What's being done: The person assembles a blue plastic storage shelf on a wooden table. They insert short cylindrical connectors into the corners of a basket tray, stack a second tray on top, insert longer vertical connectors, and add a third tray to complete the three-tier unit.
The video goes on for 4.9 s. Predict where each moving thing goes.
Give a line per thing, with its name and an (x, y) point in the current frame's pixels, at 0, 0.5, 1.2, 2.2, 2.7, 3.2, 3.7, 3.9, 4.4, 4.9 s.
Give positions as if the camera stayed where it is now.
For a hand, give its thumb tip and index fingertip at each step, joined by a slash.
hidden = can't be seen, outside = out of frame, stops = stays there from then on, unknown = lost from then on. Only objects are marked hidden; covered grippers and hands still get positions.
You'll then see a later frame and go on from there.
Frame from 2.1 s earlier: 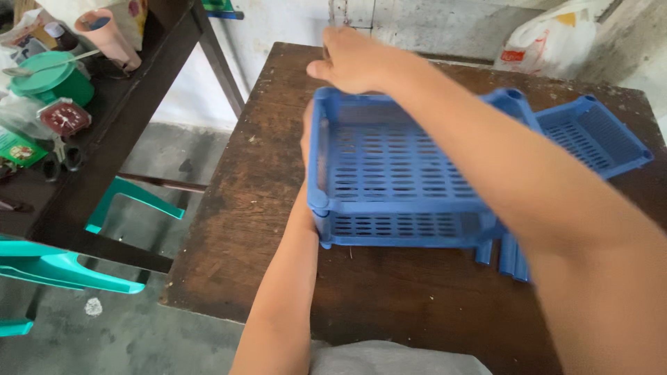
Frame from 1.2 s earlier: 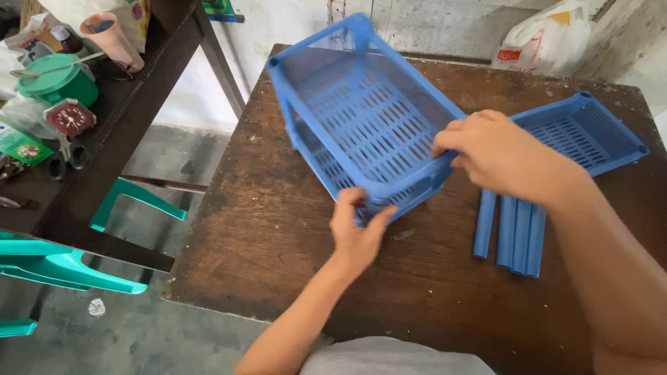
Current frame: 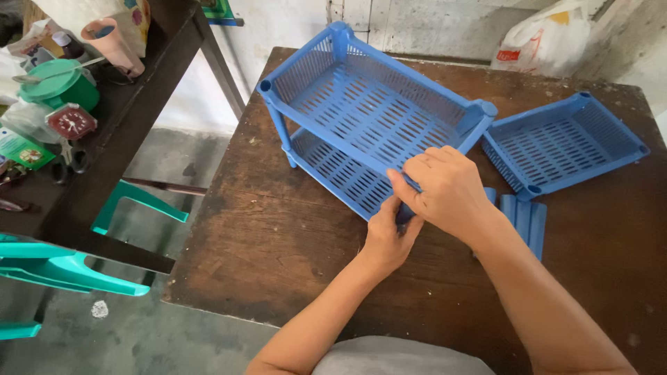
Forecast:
blue basket tray with four corner posts: (354, 173) (380, 183) (404, 189) (424, 193) (363, 187) (356, 189) (356, 185) (364, 180) (380, 175) (359, 161)
blue basket tray with capped corners: (373, 117) (391, 121) (408, 124) (408, 133) (376, 130) (380, 115) (597, 79) outside outside (646, 244)
left hand: (425, 215)/(405, 192) (299, 161)/(271, 142) (324, 170)/(316, 153) (314, 172)/(302, 154) (383, 214)/(359, 192) (442, 236)/(434, 218) (444, 249)/(428, 239) (442, 262)/(421, 248) (413, 260)/(390, 246) (346, 201)/(334, 202)
right hand: (391, 176)/(417, 184) (461, 183)/(466, 174) (297, 169)/(304, 158) (300, 185)/(295, 128) (447, 210)/(459, 198) (422, 202)/(434, 190) (611, 165)/(626, 167) outside (610, 237)/(621, 253) (548, 222)/(571, 243)

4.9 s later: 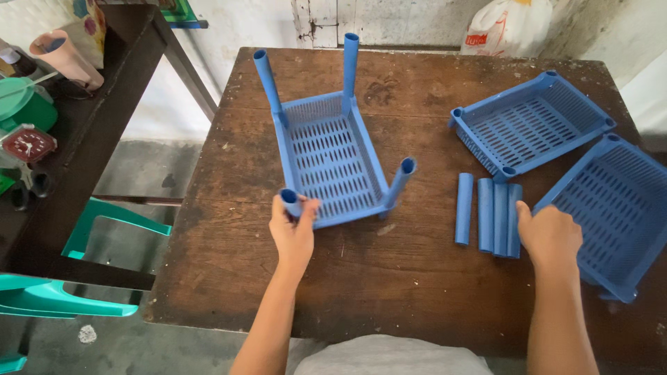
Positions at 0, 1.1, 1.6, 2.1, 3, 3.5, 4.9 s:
blue basket tray with four corner posts: (328, 161) (352, 165) (364, 197) (361, 199) (358, 195) (325, 199) (342, 187)
blue basket tray with capped corners: (607, 217) (569, 230) stops
blue basket tray with open corner sockets: (532, 126) (490, 42) (314, 132) (318, 123) (340, 117) (344, 128) (329, 121)
left hand: (319, 203)/(307, 206) (322, 188)/(312, 192) (310, 205)/(323, 178) (309, 201)/(317, 171) (317, 183)/(291, 150) (257, 152)/(232, 128) (254, 172)/(235, 147)
right hand: (519, 204)/(542, 222) (505, 112)/(503, 110) (434, 179)/(413, 168) (426, 179)/(402, 169) (437, 199)/(418, 159) (386, 207)/(373, 171) (437, 164)/(435, 144)

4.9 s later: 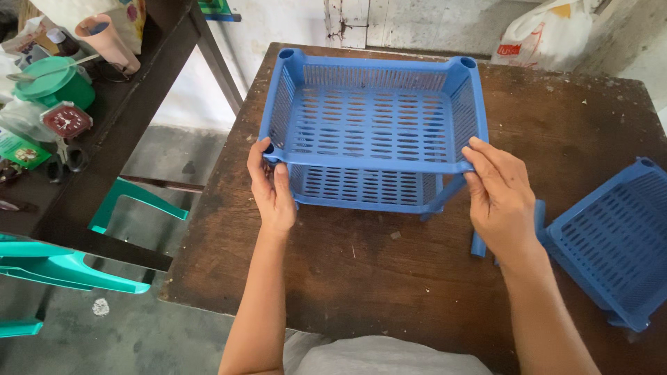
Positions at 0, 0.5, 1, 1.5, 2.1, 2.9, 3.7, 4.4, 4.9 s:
blue basket tray with four corner posts: (367, 185) (364, 190) (362, 189) (387, 179) (374, 173) (364, 149) (365, 148) (377, 161) (377, 167)
blue basket tray with open corner sockets: (373, 117) (376, 123) (376, 123) (392, 90) (365, 98) (367, 82) (367, 80) (386, 93) (391, 98)
blue plastic connector tube: (478, 244) (478, 244) (478, 244) (478, 244) (478, 244) (478, 244) (478, 244) (478, 244) (484, 207)
left hand: (282, 163)/(265, 137) (263, 136)/(261, 114) (312, 64)/(299, 24) (406, 151)/(391, 82) (366, 185)/(380, 166) (306, 125)/(315, 117) (319, 138)/(315, 120) (311, 141)/(316, 110) (310, 156)/(294, 130)
right hand: (466, 170)/(467, 149) (475, 179)/(488, 147) (476, 84)/(474, 81) (471, 120)/(480, 120) (465, 86)/(447, 50) (481, 94)/(468, 76) (477, 109)/(471, 77) (464, 144)/(503, 94) (468, 226)/(491, 203)

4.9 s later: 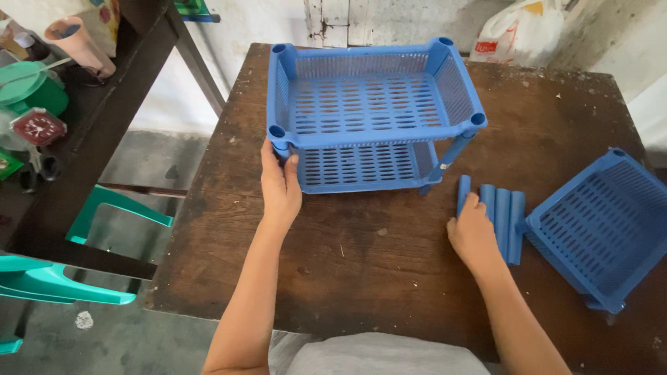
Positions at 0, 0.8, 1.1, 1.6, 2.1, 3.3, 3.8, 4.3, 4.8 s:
blue basket tray with four corner posts: (360, 165) (362, 174) (362, 174) (364, 175) (369, 176) (344, 179) (340, 181) (341, 182) (371, 178)
blue basket tray with open corner sockets: (370, 96) (370, 108) (370, 109) (371, 109) (378, 108) stops
blue plastic connector tube: (463, 200) (536, 76) (535, 74) (529, 91) stops
blue plastic connector tube: (487, 204) (487, 204) (487, 204) (487, 204) (483, 217) (253, 81) (244, 74) (227, 84) (250, 99)
right hand: (451, 219)/(472, 196) (510, 80)/(518, 65) (500, 88)/(519, 73) (481, 111)/(506, 101) (479, 195)/(493, 188) (255, 83)/(254, 64) (248, 89)/(250, 61) (238, 103)/(232, 74) (251, 119)/(254, 88)

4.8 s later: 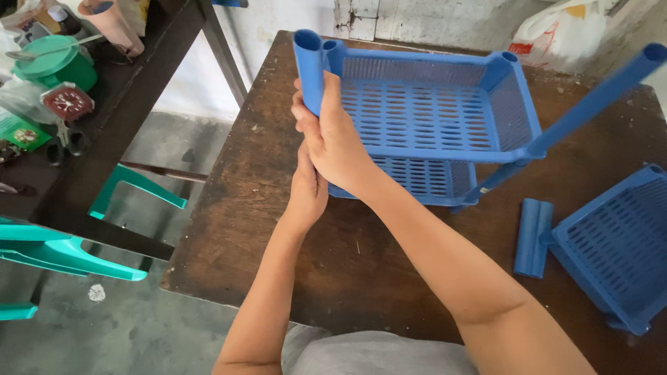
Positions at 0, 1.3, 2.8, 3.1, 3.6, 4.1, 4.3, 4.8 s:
blue basket tray with four corner posts: (406, 179) (419, 191) (421, 190) (418, 182) (405, 186) (434, 168) (437, 168) (429, 169)
blue basket tray with open corner sockets: (422, 108) (425, 112) (434, 122) (433, 112) (444, 105) stops
blue plastic connector tube: (596, 100) (448, 139) (331, 19) stops
blue plastic connector tube: (312, 89) (351, 7) (525, 14) stops
blue plastic connector tube: (526, 236) (526, 236) (525, 221) (493, 220) (386, 88) (362, 93) (353, 95) (355, 121)
left hand: (325, 161)/(314, 131) (378, 177)/(339, 132) (368, 196)/(328, 143) (361, 183)/(324, 127) (361, 179)/(325, 125) (357, 178)/(320, 126) (359, 178)/(322, 132) (365, 178)/(328, 127)
right hand: (297, 109)/(304, 78) (501, 171)/(500, 152) (506, 245)/(530, 222) (494, 249)/(508, 213) (360, 108)/(362, 82) (341, 126)/(345, 92) (337, 127)/(341, 95) (333, 142)/(343, 111)

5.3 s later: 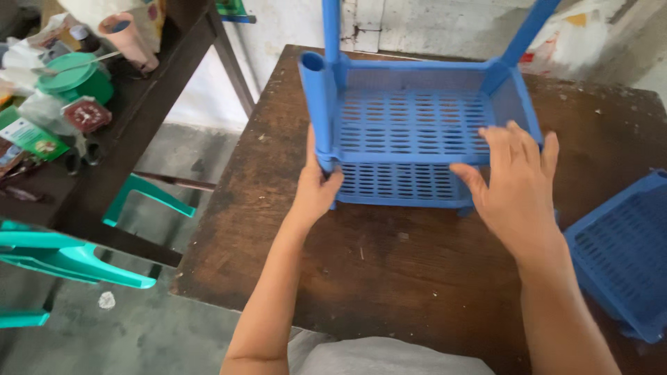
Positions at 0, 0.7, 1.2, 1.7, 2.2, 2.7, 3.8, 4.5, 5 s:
blue basket tray with four corner posts: (401, 181) (400, 184) (404, 187) (400, 188) (396, 189) (399, 189) (428, 197) (443, 183) (443, 183)
blue basket tray with capped corners: (625, 255) (625, 255) (625, 255) (625, 255) (625, 255) (625, 255) outside outside outside
blue basket tray with open corner sockets: (419, 119) (427, 118) (440, 124) (437, 127) (436, 127) (436, 127) (454, 132) (476, 118) (476, 118)
blue plastic connector tube: (331, 26) (421, 3) (421, 3) (421, 3) (421, 3) (421, 3) (421, 3) (421, 3) hidden
blue plastic connector tube: (529, 29) (640, 39) (640, 39) (640, 39) (640, 39) (640, 39) (640, 39) (640, 39) hidden
blue plastic connector tube: (319, 106) (320, 93) (320, 93) (320, 93) (320, 93) (320, 93) (332, 101) (371, 89) (370, 93)
blue plastic connector tube: (562, 236) (561, 235) (547, 222) (656, 125) (634, 129) (622, 146) (666, 129) stops
left hand: (336, 168)/(310, 116) (476, 180)/(479, 149) (479, 189)/(483, 171) (481, 189)/(479, 174) (480, 191)/(476, 179) (480, 191)/(477, 178) (344, 106)/(325, 72) (352, 50)/outside (368, 46)/outside
right hand: (451, 168)/(483, 130) (533, 255)/(555, 253) (545, 244)/(553, 223) (565, 174)/(560, 155) (554, 184)/(542, 169) (542, 194)/(534, 177) outside outside outside/(636, 62)

